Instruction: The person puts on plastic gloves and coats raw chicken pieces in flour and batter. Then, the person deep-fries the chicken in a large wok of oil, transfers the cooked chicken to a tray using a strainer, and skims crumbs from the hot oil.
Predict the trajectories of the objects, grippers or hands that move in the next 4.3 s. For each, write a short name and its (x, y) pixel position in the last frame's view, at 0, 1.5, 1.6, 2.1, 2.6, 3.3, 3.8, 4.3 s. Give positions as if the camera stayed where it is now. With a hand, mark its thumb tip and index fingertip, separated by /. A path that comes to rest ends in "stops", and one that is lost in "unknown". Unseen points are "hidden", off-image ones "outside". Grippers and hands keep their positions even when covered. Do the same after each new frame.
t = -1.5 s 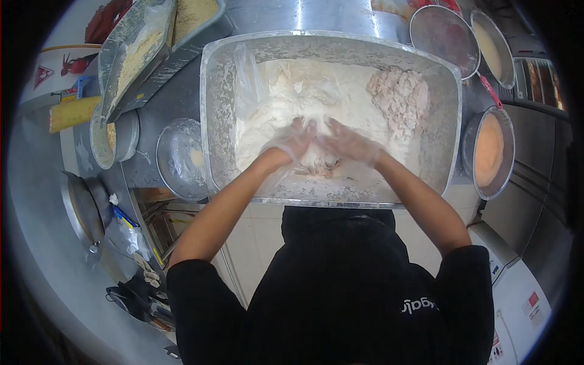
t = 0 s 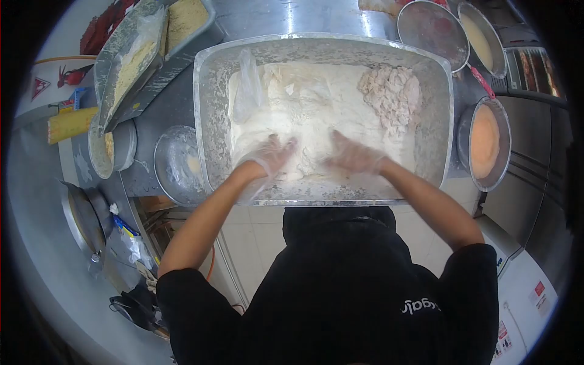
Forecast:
flour-covered batch of chicken pieces: (312, 160) (314, 157) (314, 152) (311, 148) (319, 157) (313, 124) (315, 139) (316, 154)
left hand: (289, 147)/(273, 136) (318, 127)/(300, 129) (316, 120)/(300, 127) (278, 110)/(269, 106) (306, 143)/(290, 131) (280, 109)/(274, 106) (303, 122)/(301, 122) (331, 125)/(324, 138)
right hand: (324, 159)/(330, 139) (315, 180)/(321, 133) (302, 173)/(313, 126) (345, 143)/(338, 131) (352, 158)/(344, 136) (330, 148)/(329, 120) (324, 137)/(327, 124) (318, 171)/(322, 138)

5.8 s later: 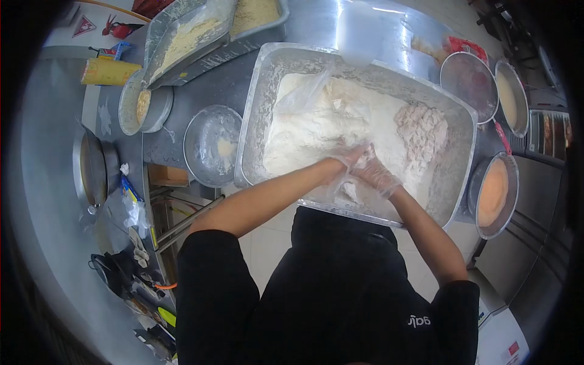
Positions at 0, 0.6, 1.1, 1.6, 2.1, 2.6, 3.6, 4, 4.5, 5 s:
flour-covered batch of chicken pieces: (351, 173) (348, 153) (362, 164) (365, 156) (355, 164) (353, 157) (353, 161) (353, 161) (353, 161) (336, 152)
clear plastic bag: (303, 93) (303, 93) (303, 93) (303, 93) (303, 93) (303, 93) (311, 92) (327, 100) (316, 67) (293, 73)
left hand: (366, 143)/(360, 146) (317, 127)/(305, 115) (356, 147)/(343, 145) (331, 141)/(316, 123) (323, 131)/(315, 131) (358, 139)/(345, 148) (329, 139)/(327, 121) (365, 105)/(357, 100) (344, 74)/(338, 64) (322, 126)/(307, 119)
right hand: (345, 168)/(349, 149) (383, 156)/(380, 144) (353, 175)/(355, 161) (367, 175)/(370, 149) (369, 171)/(371, 136) (337, 173)/(350, 144) (356, 142)/(357, 131) (371, 130)/(373, 120) (343, 135)/(345, 121) (341, 138)/(348, 132)

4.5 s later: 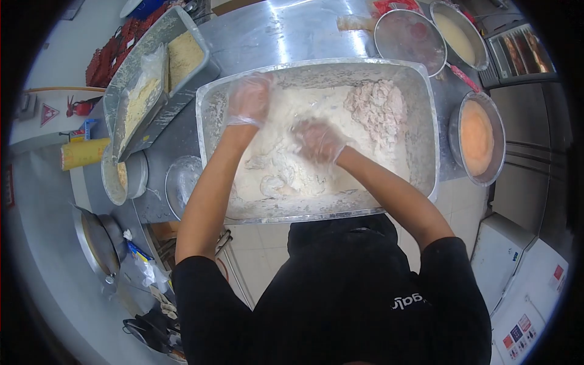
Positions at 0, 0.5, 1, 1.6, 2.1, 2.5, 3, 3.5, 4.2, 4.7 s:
flour-covered batch of chicken pieces: (292, 173) (287, 165) (308, 176) (305, 162) (302, 163) (310, 178) (299, 152) (303, 165) (307, 155) (296, 160)
clear plastic bag: (248, 91) (232, 105) stops
left hand: (272, 89)/(265, 82) (275, 143)/(262, 141) (300, 172)/(283, 159) (305, 143)/(307, 149) (294, 135)/(288, 126) (304, 167)/(290, 153) (305, 148)/(306, 147) (286, 139)/(273, 128) (301, 152)/(297, 152) (267, 141)/(265, 132)
right hand: (296, 145)/(294, 130) (295, 148)/(301, 139) (317, 189)/(329, 155) (300, 165)/(305, 132) (303, 141)/(301, 130) (318, 189)/(328, 150) (301, 166)/(303, 145) (342, 159)/(342, 131) (312, 167)/(307, 139) (312, 135)/(307, 123)

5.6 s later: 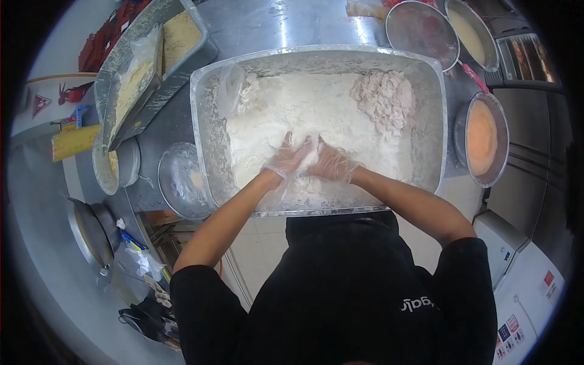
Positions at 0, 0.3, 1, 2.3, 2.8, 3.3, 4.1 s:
flour-covered batch of chicken pieces: (308, 160) (305, 141) (305, 154) (298, 144) (301, 166) (299, 161) (304, 157)
left hand: (311, 141)/(294, 139) (298, 124)/(291, 126) (300, 133)/(294, 122) (255, 120)/(244, 114) (269, 147)/(263, 138) (279, 135)/(271, 132) (294, 120)/(291, 109)
right hand: (301, 171)/(316, 135) (300, 156)/(304, 123) (304, 132)/(313, 122) (307, 139)/(299, 114) (338, 154)/(338, 137) (335, 156)/(333, 142) (333, 155)/(327, 141)

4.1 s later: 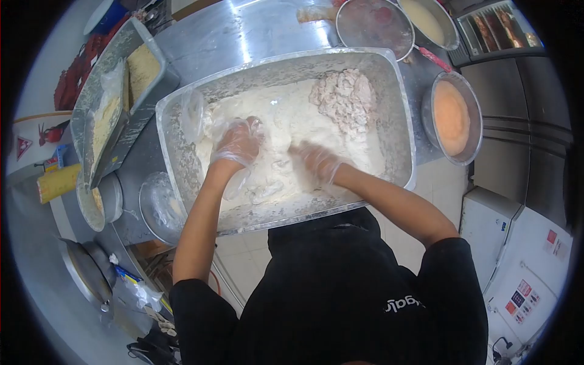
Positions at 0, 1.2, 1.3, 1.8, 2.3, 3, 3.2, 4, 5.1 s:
flour-covered batch of chicken pieces: (272, 169) (278, 184) stops
pile of pinkish floured chicken pieces: (344, 99) (341, 99) (338, 102) (326, 123) (323, 154) (330, 141) (335, 130) (330, 117) (342, 120)
left hand: (255, 135)/(252, 124) (318, 97)/(317, 94) (301, 108)/(299, 94) (309, 90)/(296, 81) (323, 123)/(303, 114) (319, 146)/(319, 124) (332, 139)/(340, 111) (320, 105)/(317, 90) (316, 85)/(313, 85)
right hand: (300, 162)/(293, 150) (358, 109)/(361, 96) (363, 121)/(366, 101) (353, 98)/(356, 89) (323, 136)/(324, 126) (347, 139)/(344, 121) (362, 120)/(357, 103) (376, 114)/(367, 99) (382, 77)/(378, 63)

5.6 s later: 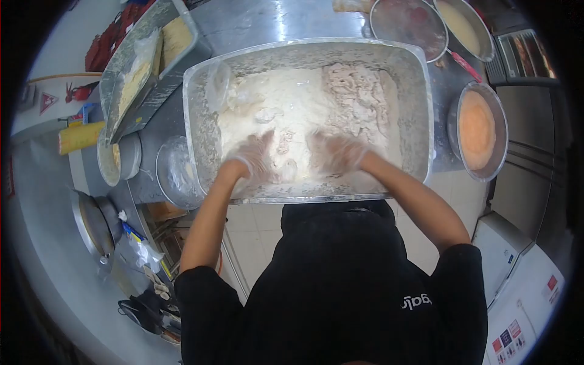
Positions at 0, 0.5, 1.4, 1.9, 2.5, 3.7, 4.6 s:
flour-covered batch of chicken pieces: (287, 155) (261, 148) (276, 142) (279, 143) (284, 154) (369, 126) (312, 123)
left hand: (273, 174)/(267, 133) (254, 164)/(240, 134) (273, 118)/(275, 123) (266, 118)/(263, 110) (288, 137)/(273, 127) (274, 129)/(269, 122) (236, 117)/(244, 120)
right hand: (322, 163)/(315, 140) (299, 143)/(285, 126) (292, 160)/(295, 139) (299, 113)/(287, 102) (295, 168)/(294, 139) (381, 110)/(382, 91) (263, 177)/(244, 152)

